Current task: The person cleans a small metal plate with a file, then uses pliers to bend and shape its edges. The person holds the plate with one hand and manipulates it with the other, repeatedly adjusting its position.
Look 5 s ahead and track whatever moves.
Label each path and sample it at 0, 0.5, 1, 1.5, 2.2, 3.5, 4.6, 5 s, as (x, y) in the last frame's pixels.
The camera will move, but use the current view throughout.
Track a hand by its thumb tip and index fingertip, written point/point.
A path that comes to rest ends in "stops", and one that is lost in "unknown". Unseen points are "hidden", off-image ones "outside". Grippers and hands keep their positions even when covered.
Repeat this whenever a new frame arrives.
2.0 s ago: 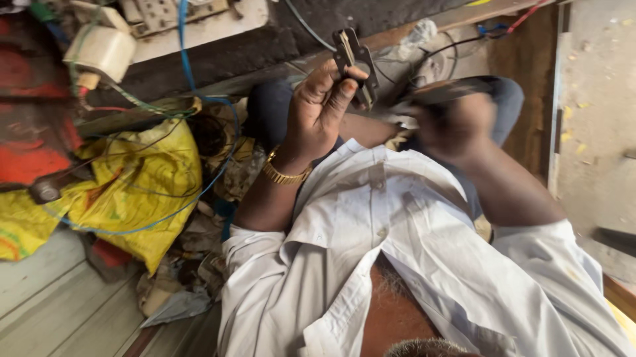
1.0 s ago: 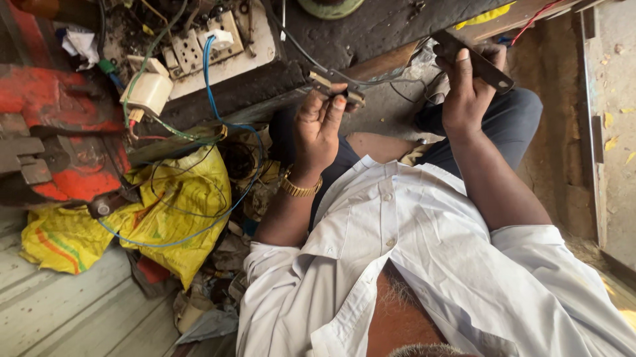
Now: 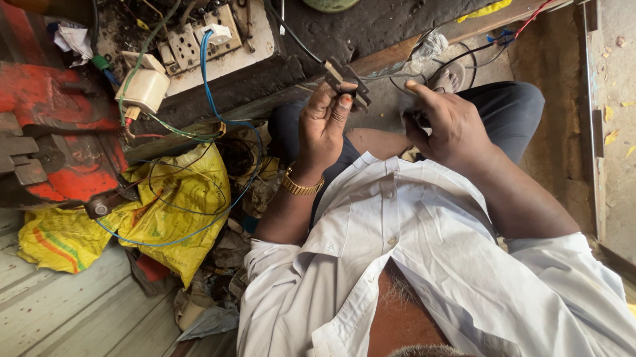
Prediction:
small perforated plate with round center hole: (347, 83) (349, 79) (356, 83) (359, 82) (346, 81) (360, 78) (357, 78) (311, 90)
flat dark metal file: (417, 104) (396, 113) (397, 102) (392, 107) (383, 107) (389, 94) (386, 93) (451, 77)
left hand: (349, 99)/(355, 88) (351, 96)/(360, 86) (357, 99)/(363, 89) (359, 98)/(365, 88) (351, 95)/(357, 84) (365, 100)/(371, 88) (361, 100)/(367, 90) (319, 102)/(318, 96)
right hand: (408, 122)/(412, 84) (404, 130)/(399, 102) (403, 126)/(396, 98) (408, 130)/(394, 102) (399, 136)/(386, 103) (405, 128)/(395, 96) (405, 126)/(391, 92) (453, 93)/(464, 71)

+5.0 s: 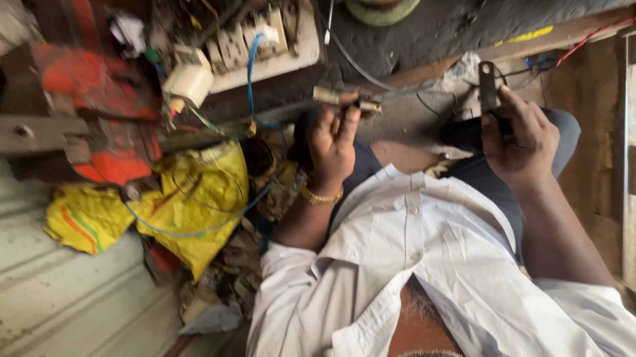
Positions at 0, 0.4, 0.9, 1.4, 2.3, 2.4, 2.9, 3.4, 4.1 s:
small perforated plate with round center hole: (347, 100) (343, 112) (346, 119) (377, 137) (386, 138) (388, 135) (388, 126) (399, 119) (389, 108)
flat dark metal file: (488, 99) (482, 104) (484, 109) (420, 126) (439, 134) (436, 136) (428, 128) (431, 119) (485, 94)
left hand: (353, 112)/(353, 106) (349, 118)/(346, 109) (358, 125)/(358, 114) (387, 144)/(390, 132) (397, 154)/(406, 133) (397, 152)/(407, 135) (393, 145)/(402, 131) (401, 138)/(409, 125) (390, 130)/(394, 119)
right hand: (489, 116)/(502, 95) (484, 118)/(499, 100) (483, 130)/(476, 117) (406, 151)/(414, 125) (414, 154)/(426, 146) (413, 153)/(423, 146) (411, 155)/(418, 140) (412, 147)/(423, 130) (486, 113)/(494, 103)

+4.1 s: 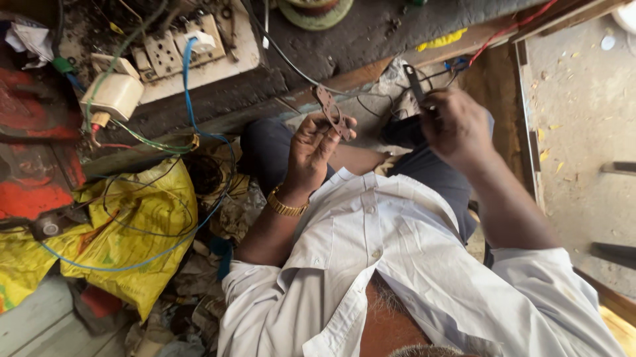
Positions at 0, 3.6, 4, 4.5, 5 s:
small perforated plate with round center hole: (333, 112) (302, 47) (320, 97) (332, 110) (338, 104)
red-handled pliers: hidden hidden (472, 89) (461, 106) (435, 122)
left hand: (336, 133)/(339, 122) (312, 73)/(316, 48) (327, 112)/(332, 91) (336, 124)/(337, 105) (339, 117)/(340, 107)
right hand: (421, 112)/(427, 102) outside (470, 124)/(471, 109) (459, 151)/(450, 106) (430, 155)/(423, 129)

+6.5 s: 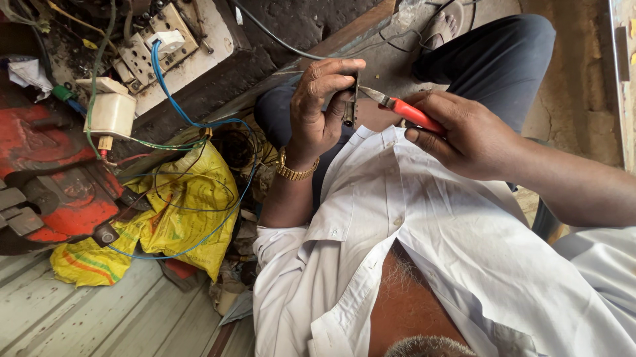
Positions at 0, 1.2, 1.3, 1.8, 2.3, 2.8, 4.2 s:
small perforated plate with round center hole: (356, 97) (358, 66) (358, 65) (373, 75) (375, 76) (379, 77) (381, 80)
red-handled pliers: (400, 107) (454, 71) (437, 85) (432, 86) (429, 88) (430, 90) (424, 92)
left hand: (353, 88)/(348, 81) (356, 82)/(364, 62) (360, 83)/(368, 66) (376, 103)/(383, 87) (376, 103)/(384, 88) (374, 101)/(383, 89) (378, 100)/(386, 94)
right hand: (408, 137)/(403, 109) (453, 100)/(461, 79) (453, 97)/(459, 81) (464, 102)/(462, 83) (475, 101)/(458, 84) (465, 105)/(459, 93) (441, 99)/(436, 86)

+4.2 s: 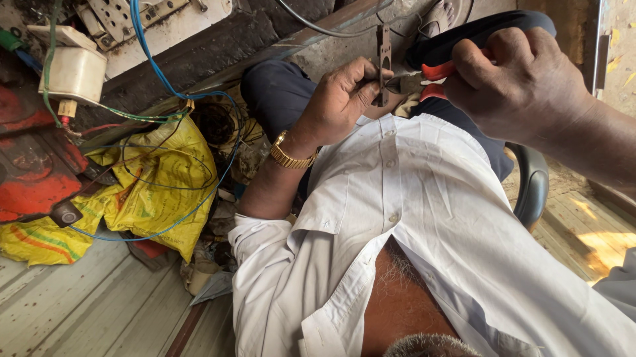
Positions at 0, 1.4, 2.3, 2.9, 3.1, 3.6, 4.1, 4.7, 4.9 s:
small perforated plate with round center hole: (384, 64) (370, 64) (382, 69) stops
red-handled pliers: (429, 81) (449, 81) (438, 83) (436, 86) (436, 86) (434, 86) stops
left hand: (379, 85)/(387, 80) (364, 90)/(373, 78) (378, 95)/(389, 82) (381, 97)/(392, 83) (380, 97)/(391, 82) (380, 96)/(389, 83) (380, 94)/(389, 83) (383, 98)/(391, 85) (378, 93)/(387, 85)
right hand: (446, 91)/(443, 76) (475, 110)/(478, 83) (457, 107)/(465, 82) (463, 110)/(466, 86) (467, 109)/(466, 88) (454, 104)/(452, 80) (450, 106)/(446, 81) (459, 99)/(445, 87) (448, 100)/(443, 84)

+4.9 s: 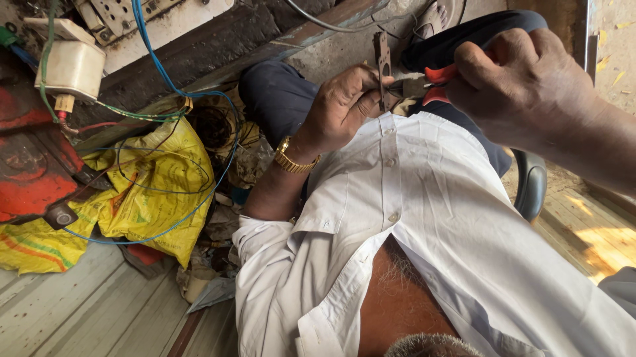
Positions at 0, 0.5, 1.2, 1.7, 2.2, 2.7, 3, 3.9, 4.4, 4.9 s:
small perforated plate with round center hole: (383, 71) (381, 69) (378, 68) (373, 67) (359, 76) (382, 84) (398, 85) (368, 65) stops
red-handled pliers: (430, 85) (427, 84) (425, 81) (436, 78) (423, 71) (411, 72) (411, 70) (446, 82) (435, 88) (435, 87)
left hand: (378, 92)/(388, 84) (377, 91)/(387, 85) (375, 90)/(386, 82) (364, 94)/(372, 85) (363, 102)/(368, 87) (381, 109)/(385, 90) (388, 125)/(388, 82) (372, 107)/(369, 77) (374, 108)/(370, 78) (376, 106)/(374, 74)
right hand: (449, 98)/(444, 82) (442, 95)/(441, 75) (442, 87)/(445, 67) (457, 97)/(462, 76) (414, 104)/(405, 80) (405, 114)/(389, 95) (405, 108)/(390, 88) (470, 99)/(481, 72) (465, 106)/(461, 81) (465, 105)/(460, 79)

